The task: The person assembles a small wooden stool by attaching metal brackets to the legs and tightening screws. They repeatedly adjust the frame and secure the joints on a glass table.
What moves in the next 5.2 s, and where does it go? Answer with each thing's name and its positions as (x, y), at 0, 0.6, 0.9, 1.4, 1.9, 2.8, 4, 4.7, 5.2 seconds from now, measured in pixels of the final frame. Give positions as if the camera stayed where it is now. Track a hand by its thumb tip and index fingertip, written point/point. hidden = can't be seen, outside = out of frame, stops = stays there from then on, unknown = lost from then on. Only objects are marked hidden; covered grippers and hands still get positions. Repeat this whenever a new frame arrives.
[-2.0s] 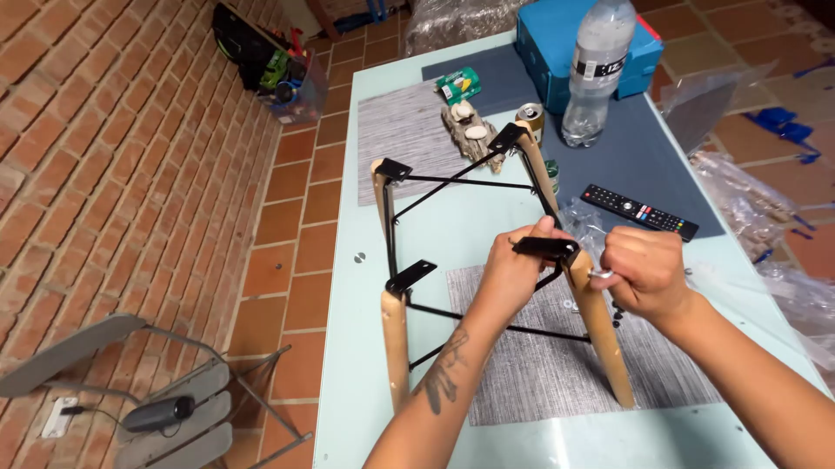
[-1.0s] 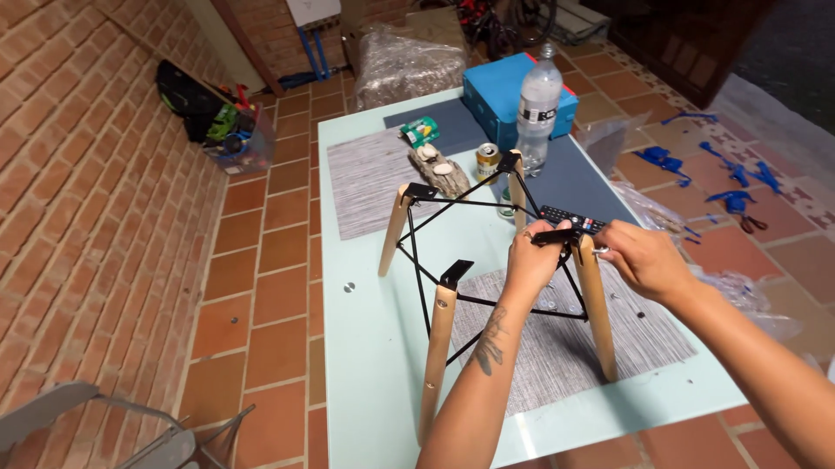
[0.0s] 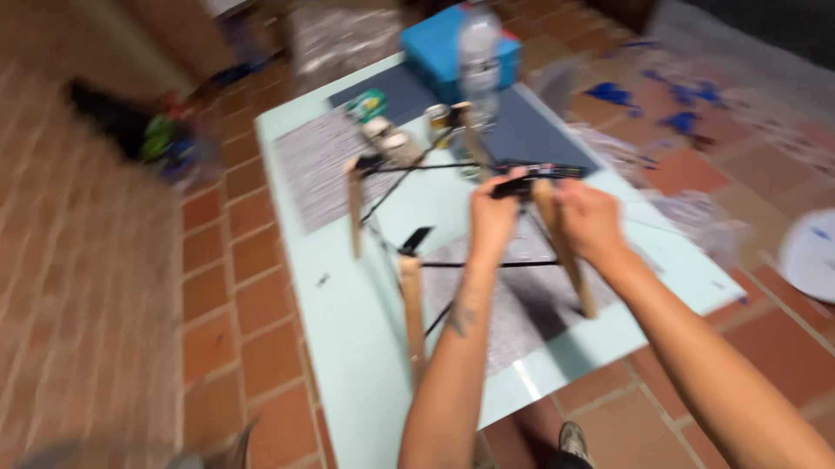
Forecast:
stool frame with wooden legs and black metal braces: (457, 234) (444, 220) (445, 232) (446, 234) (442, 241) (433, 235) (462, 243) (477, 246) (476, 243)
silver hex key: hidden hidden hidden hidden hidden hidden (572, 198) (582, 214) (584, 211)
left hand: (526, 168)/(524, 183) (510, 177)/(509, 171) (522, 182)/(518, 186) (530, 175)/(524, 192) (538, 183)/(531, 190) (537, 180)/(530, 188) (536, 159)/(519, 172) (537, 163)/(525, 182) (528, 165)/(519, 174)
right hand: (557, 191)/(561, 197) (538, 193)/(562, 191) (540, 205)/(565, 207) (561, 199)/(589, 223) (555, 197)/(568, 199) (566, 184)/(583, 222) (543, 212)/(557, 176) (548, 222)/(565, 206) (550, 216)/(564, 194)

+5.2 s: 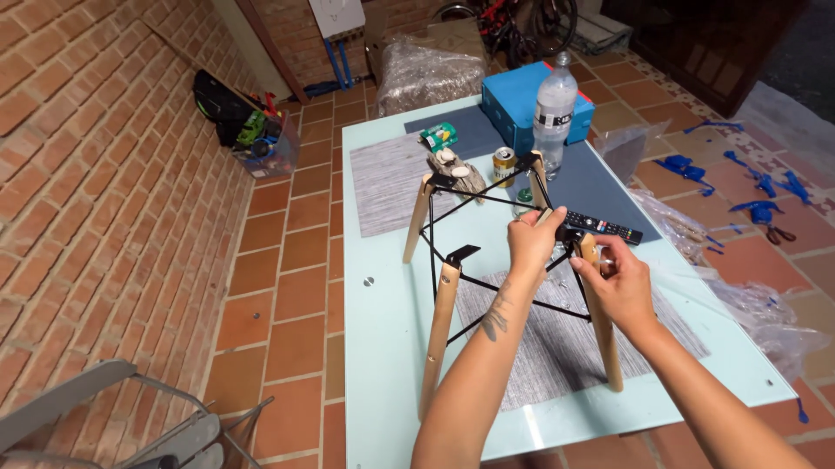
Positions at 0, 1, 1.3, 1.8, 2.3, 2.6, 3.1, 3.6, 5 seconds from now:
stool frame with wooden legs and black metal braces: (498, 270) (498, 267) (498, 265) (503, 240) (507, 241) (507, 238) (508, 231) (506, 236) (529, 241)
silver hex key: (607, 262) (616, 264) (616, 261) hidden hidden hidden hidden hidden (560, 165)
small flat metal wrench: (543, 215) (558, 213) (547, 211) (540, 245) (414, 240) (432, 237) (432, 232) hidden hidden
left hand: (561, 211)/(551, 219) (578, 213)/(568, 222) (578, 195)/(560, 213) (555, 240)/(538, 257) (453, 233)/(440, 237) (458, 230)/(440, 242) (461, 233)/(445, 237) (478, 227)/(456, 245) (444, 264)/(466, 281)
right hand: (574, 261)/(590, 244) (579, 260)/(599, 252) (581, 260)/(601, 250) (578, 158)/(573, 153) (522, 140)/(527, 151) (526, 136)/(532, 147) (526, 135)/(530, 149) (530, 140)/(529, 156) (553, 187)/(538, 172)

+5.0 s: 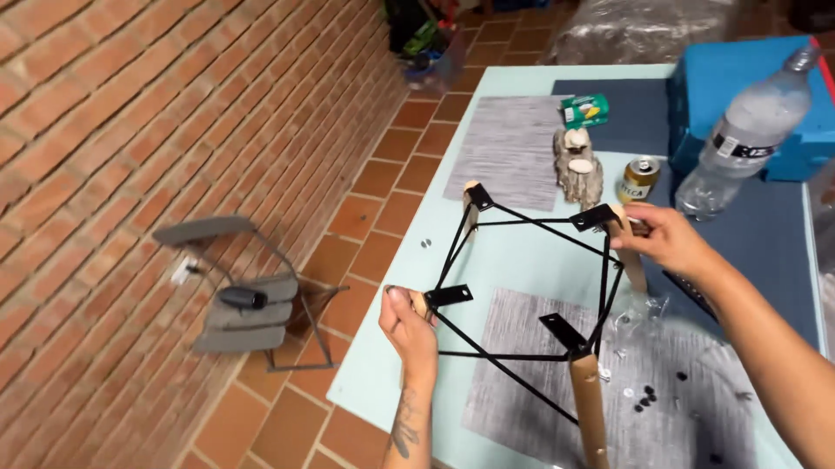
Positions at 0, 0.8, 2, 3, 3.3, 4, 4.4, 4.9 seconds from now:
stool frame with wooden legs and black metal braces: (522, 300) (562, 379) (556, 381) (528, 327) (516, 300) (515, 297) (511, 292) (506, 287)
silver hex key: (635, 221) hidden hidden (667, 245) (631, 226) (622, 203) (620, 205) hidden
small flat metal wrench: hidden (348, 422) (348, 399) (362, 329) (379, 296) (389, 287) (386, 287) (382, 277)
left hand: (394, 290)/(412, 313) (338, 425)/(374, 422) (339, 404)/(377, 410) (367, 320)/(390, 340) (386, 277)/(403, 301) (396, 270)/(408, 289) (393, 272)/(399, 297) (385, 271)/(402, 290)
right hand: (610, 245)/(604, 218) (764, 425)/(709, 363) (751, 396)/(731, 342) (628, 257)/(642, 253) (600, 240)/(605, 221) (595, 218)/(584, 197) (596, 209)/(580, 197) (454, 187)/(481, 178)

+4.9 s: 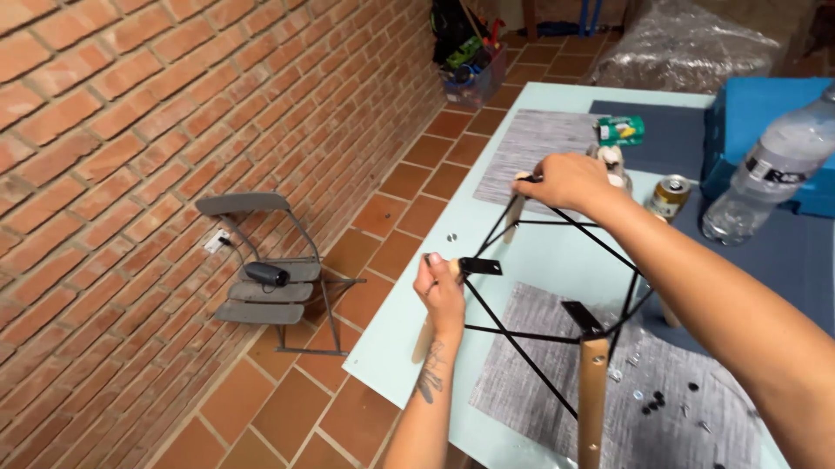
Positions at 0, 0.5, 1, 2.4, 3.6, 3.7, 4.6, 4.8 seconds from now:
stool frame with wooden legs and black metal braces: (548, 289) (543, 286) (543, 289) (546, 305) (533, 301) (526, 299) (511, 297) (510, 297)
silver hex key: hidden hidden hidden (659, 388) (604, 363) (604, 365) (613, 365) (604, 360)
small flat metal wrench: (428, 263) (427, 261) (428, 259) (519, 335) (585, 303) (582, 298) (551, 302) (550, 301)
left hand: (432, 257)/(444, 278) (428, 255)/(442, 277) (432, 253)/(449, 277) (527, 339)/(541, 348) (620, 308)/(618, 316) (602, 312)/(611, 303) (592, 307)/(580, 330) (593, 308)/(571, 325)
right hand: (512, 187)/(536, 182) (506, 190)/(527, 183) (511, 193)/(533, 191) (670, 401)/(657, 368) (605, 363)/(594, 386) (603, 365)/(593, 388) (633, 382)/(618, 386) (616, 364)/(615, 377)

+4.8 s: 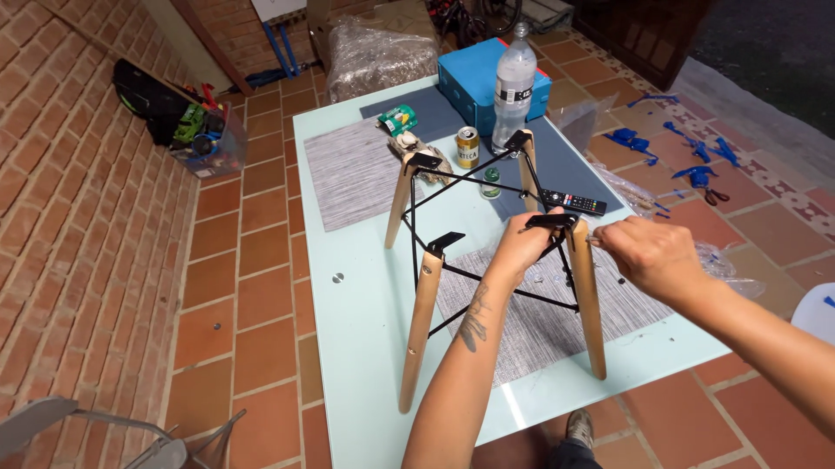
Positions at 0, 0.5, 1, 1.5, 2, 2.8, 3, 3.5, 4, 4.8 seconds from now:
right hand: (606, 233)/(607, 244) (594, 233)/(595, 228) (609, 240)/(620, 240) (602, 249)/(612, 252) (602, 253)/(607, 249) (603, 262)/(584, 235) (594, 253)/(617, 242) (596, 255)/(606, 240) (597, 253)/(595, 255) (601, 266)/(594, 248)

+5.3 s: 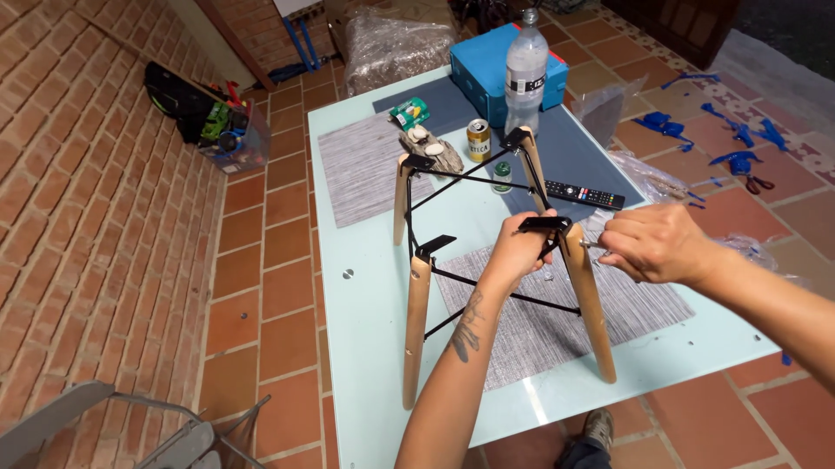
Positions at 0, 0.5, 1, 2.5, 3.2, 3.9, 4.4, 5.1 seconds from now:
silver hex key: (590, 244) (592, 240) (596, 240) (596, 233) stops
left hand: (554, 209)/(549, 235) (554, 208)/(547, 233) (555, 205)/(553, 232) (557, 201)/(554, 225) (553, 199)/(557, 222) (550, 204)/(556, 225) (543, 220)/(553, 236) (567, 195)/(559, 217)
right hand: (605, 258)/(622, 251) (604, 242)/(604, 271) (607, 237)/(622, 270) (608, 236)/(611, 223) (593, 239)/(606, 251) (589, 238)/(602, 259) (585, 231)/(598, 261) (587, 235)/(593, 258)

